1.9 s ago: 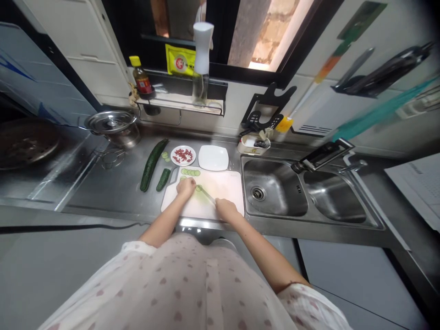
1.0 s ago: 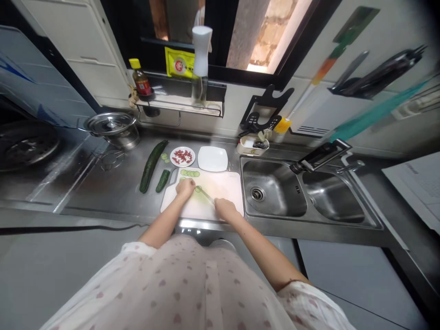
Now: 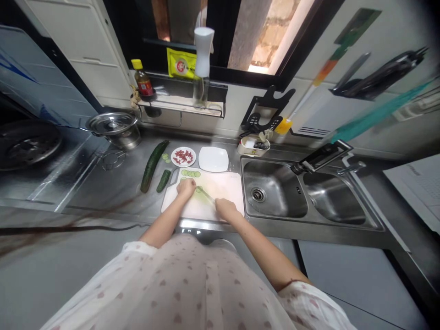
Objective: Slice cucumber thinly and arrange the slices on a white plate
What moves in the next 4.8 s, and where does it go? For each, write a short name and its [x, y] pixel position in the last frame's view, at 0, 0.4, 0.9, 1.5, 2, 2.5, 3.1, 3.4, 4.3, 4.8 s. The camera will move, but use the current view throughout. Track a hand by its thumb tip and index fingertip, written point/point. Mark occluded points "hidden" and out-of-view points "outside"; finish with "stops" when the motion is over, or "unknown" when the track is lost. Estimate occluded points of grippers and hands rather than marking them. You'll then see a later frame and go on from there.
kitchen knife: [210, 197] [210, 198] [210, 198] [211, 197] [211, 198] [214, 203] [221, 201] [224, 197] stops
thin cucumber slice: [198, 191] [198, 191] [198, 191] [198, 191] [198, 191] [198, 191] [200, 189] [201, 189] [186, 186] [184, 182]
left hand: [196, 185]/[194, 185] [195, 185]/[194, 185] [196, 185]/[194, 185] [196, 186]/[194, 185] [196, 185]/[194, 185] [195, 185]/[195, 186] [197, 188]/[197, 189] [198, 188]/[198, 188] [184, 185]/[183, 185] [181, 182]/[180, 183]
right hand: [220, 207]/[217, 206] [220, 207]/[217, 206] [219, 207]/[217, 206] [221, 206]/[218, 205] [222, 207]/[218, 207] [224, 212]/[221, 212] [227, 210]/[227, 213] [230, 207]/[231, 210] [228, 204]/[228, 206] [228, 204]/[229, 206]

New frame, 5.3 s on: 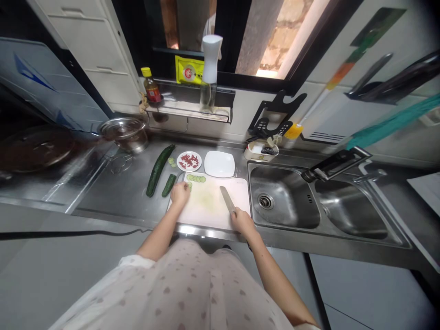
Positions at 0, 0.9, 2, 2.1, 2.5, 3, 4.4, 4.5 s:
kitchen knife: [229, 202] [228, 202] [227, 203] [227, 203] [218, 208] [217, 208] stops
thin cucumber slice: [203, 180] [204, 180] [204, 194] stops
left hand: [188, 186]/[188, 186] [203, 178]/[203, 178] [201, 188]/[202, 189] stops
right hand: [233, 212]/[234, 214] [234, 213]/[233, 214] [233, 213]/[233, 214] [232, 213]/[232, 215] [225, 218]/[225, 220] [226, 219]/[224, 220] [226, 216]/[223, 216] [226, 216]/[223, 215]

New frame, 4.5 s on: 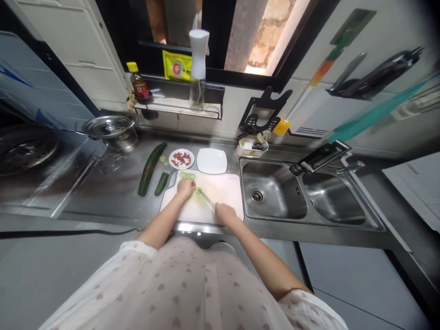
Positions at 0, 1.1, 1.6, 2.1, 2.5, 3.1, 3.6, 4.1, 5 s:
kitchen knife: [210, 201] [209, 199] [209, 200] [212, 204] [223, 200] [225, 197] [225, 196] [224, 197] [212, 202]
thin cucumber slice: [197, 192] [197, 192] [197, 192] [199, 191] [199, 191] [182, 189] hidden hidden hidden
thin cucumber slice: [193, 176] [193, 176] [193, 176] [193, 176] [193, 176] [193, 176] [193, 176] [192, 176] [199, 189]
left hand: [194, 187]/[194, 186] [195, 186]/[194, 186] [194, 187]/[194, 186] [198, 189]/[197, 190] [196, 190]/[197, 189] [178, 188]/[178, 186] [188, 180]/[189, 176] [191, 176]/[192, 174] [194, 186]/[196, 186]
right hand: [219, 211]/[216, 210] [218, 210]/[215, 209] [218, 210]/[215, 209] [222, 215]/[220, 216] [229, 210]/[229, 212] [230, 207]/[230, 208] [229, 207]/[230, 206] [229, 207]/[229, 206] [220, 213]/[218, 211]

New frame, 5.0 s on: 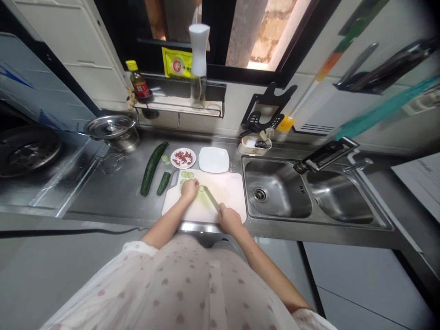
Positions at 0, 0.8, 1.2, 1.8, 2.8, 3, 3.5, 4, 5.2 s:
kitchen knife: [214, 202] [211, 201] [210, 199] [210, 199] [211, 197] [211, 198] [211, 198] [214, 204] [223, 202]
thin cucumber slice: [201, 189] [200, 189] [200, 189] [200, 189] [200, 189] [200, 189] [200, 189] [202, 188] [183, 190]
left hand: [196, 186]/[198, 185] [197, 185]/[198, 184] [197, 185]/[198, 184] [197, 185]/[197, 184] [197, 185]/[197, 184] [196, 185]/[197, 184] [197, 185]/[197, 184] [199, 187]/[200, 188] [181, 191]/[181, 188]

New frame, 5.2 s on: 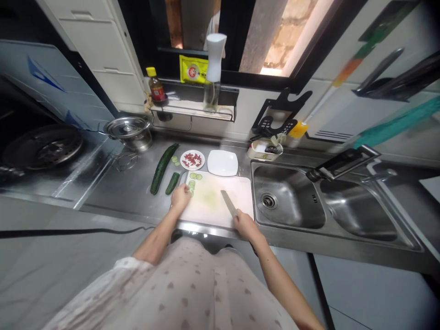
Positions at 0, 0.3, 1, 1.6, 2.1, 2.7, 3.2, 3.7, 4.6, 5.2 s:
kitchen knife: [230, 205] [230, 206] [231, 207] [228, 205] [223, 209] [223, 211] [222, 210] [220, 206] stops
thin cucumber slice: [199, 177] [199, 177] [203, 179] [211, 196] stops
left hand: [189, 192]/[189, 189] [194, 184]/[196, 179] [201, 178]/[202, 176] [208, 191]/[210, 191] stops
right hand: [237, 217]/[235, 216] [237, 218]/[235, 216] [238, 219]/[236, 218] [235, 217]/[235, 216] [232, 222]/[231, 221] [233, 223]/[229, 221] [232, 223]/[228, 220] [229, 220]/[226, 216] stops

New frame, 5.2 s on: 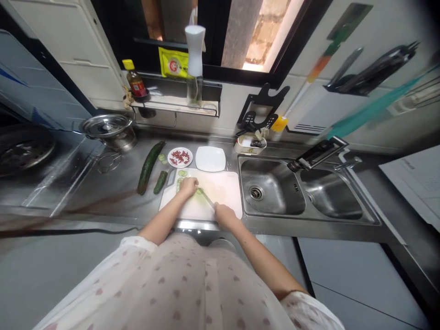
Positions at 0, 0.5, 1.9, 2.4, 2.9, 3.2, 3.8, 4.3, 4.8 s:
kitchen knife: [210, 201] [210, 202] [213, 205] [214, 207] [219, 195] stops
thin cucumber slice: [199, 191] [199, 191] [201, 191] [202, 192] [202, 190] [199, 191] [181, 193] [180, 192] hidden
left hand: [197, 187]/[198, 184] [196, 187]/[197, 184] [197, 188]/[198, 188] [199, 189]/[200, 189] [198, 188]/[199, 189] [198, 190]/[197, 190] [179, 193]/[178, 191] [175, 194]/[177, 192] [183, 176]/[183, 172]
right hand: [218, 214]/[216, 210] [220, 214]/[217, 212] [223, 218]/[220, 215] [224, 219]/[222, 218] [224, 206]/[224, 207] stops

